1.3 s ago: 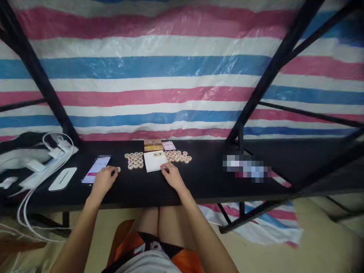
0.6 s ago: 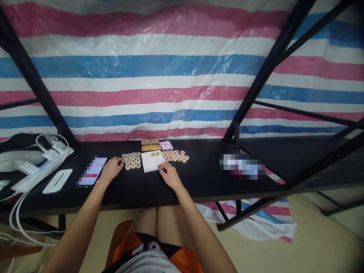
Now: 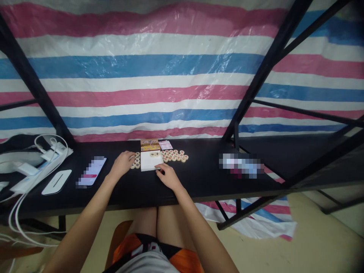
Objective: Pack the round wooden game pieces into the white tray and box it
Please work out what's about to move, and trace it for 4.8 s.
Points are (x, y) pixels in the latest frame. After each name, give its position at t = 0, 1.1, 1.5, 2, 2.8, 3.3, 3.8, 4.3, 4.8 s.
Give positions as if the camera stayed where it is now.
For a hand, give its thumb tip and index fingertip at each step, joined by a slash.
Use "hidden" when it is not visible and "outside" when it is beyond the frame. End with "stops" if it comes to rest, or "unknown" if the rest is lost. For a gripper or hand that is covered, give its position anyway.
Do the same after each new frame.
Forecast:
round wooden piece, black character: (152, 155) (119, 168) (121, 166) stops
left hand: (134, 157)/(135, 156) (122, 169)/(120, 169) (121, 170)/(122, 167) (122, 170)/(122, 165) (122, 171)/(122, 167) (123, 171)/(123, 168) (123, 172)/(123, 168) (125, 171)/(128, 169) (127, 173)/(130, 171)

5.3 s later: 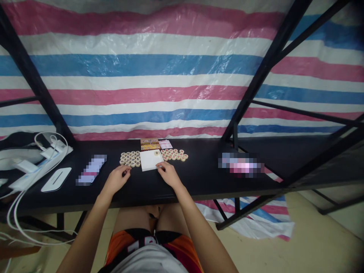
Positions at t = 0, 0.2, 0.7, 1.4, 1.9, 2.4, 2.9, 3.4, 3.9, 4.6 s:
round wooden piece, black character: (158, 152) (158, 152) (158, 152) (157, 152) (154, 151) (152, 174) (149, 176) (146, 178) (114, 174) (121, 165)
left hand: (129, 172)/(131, 170) (130, 172)/(133, 171) (143, 176)/(146, 173) (143, 177)/(147, 171) (143, 177)/(147, 172) (144, 179)/(148, 174) (147, 182)/(149, 177) (146, 181)/(145, 182) (113, 180)/(114, 176) (121, 170)/(121, 167)
right hand: (159, 168)/(155, 167) (159, 168)/(155, 167) (159, 163)/(155, 160) (156, 157)/(155, 155) (154, 154)/(153, 152) (153, 178)/(150, 173) (158, 174)/(153, 165) (158, 172)/(154, 165) (159, 171)/(155, 167) (159, 171)/(155, 168)

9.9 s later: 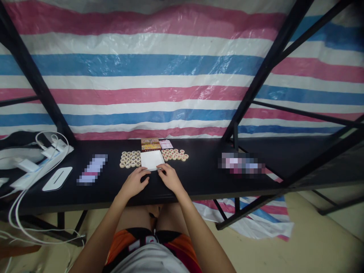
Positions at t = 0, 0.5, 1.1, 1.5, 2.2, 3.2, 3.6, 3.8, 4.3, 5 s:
round wooden piece, red character: hidden hidden hidden hidden hidden hidden hidden hidden (177, 159) (162, 165)
right hand: (160, 170)/(156, 169) (160, 171)/(156, 169) (160, 171)/(156, 168) (160, 171)/(155, 168) (159, 173)/(155, 169) (160, 170)/(156, 168) (177, 163)/(174, 159) (185, 164)/(184, 160) (177, 162)/(176, 159) (161, 166)/(161, 168)

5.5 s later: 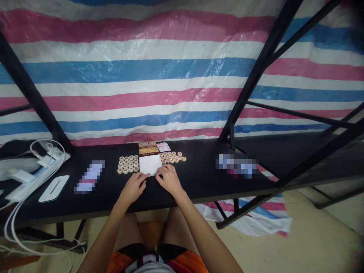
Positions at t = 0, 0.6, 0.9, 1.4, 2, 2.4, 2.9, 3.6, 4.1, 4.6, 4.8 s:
round wooden piece, red character: hidden hidden hidden hidden (172, 170) (168, 166) (154, 170) stops
right hand: (158, 173)/(157, 173) (170, 170)/(168, 164) (169, 170)/(167, 163) (168, 170)/(164, 163) (169, 171)/(167, 166) (168, 170)/(166, 166) (155, 173)/(153, 172) (154, 176)/(149, 171) (156, 176)/(149, 171) (156, 175)/(150, 172) (154, 176)/(152, 174)

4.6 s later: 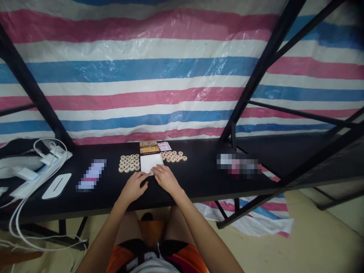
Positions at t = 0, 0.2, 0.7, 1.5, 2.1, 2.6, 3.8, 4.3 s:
round wooden piece, red character: (185, 158) (185, 158) (184, 158) (146, 171) (147, 172) (147, 172) (152, 172) (152, 172)
left hand: (147, 182)/(152, 174) (147, 181)/(152, 174) (146, 181)/(151, 174) (144, 178)/(146, 168) (144, 179)/(147, 172) (144, 179)/(148, 173) (145, 180)/(151, 172) (143, 177)/(146, 171)
right hand: (156, 174)/(151, 171) (155, 175)/(152, 173) (184, 162)/(182, 154) (147, 171)/(146, 170) (147, 174)/(146, 173) (148, 173)/(147, 174) (183, 163)/(183, 157) (183, 161)/(183, 159)

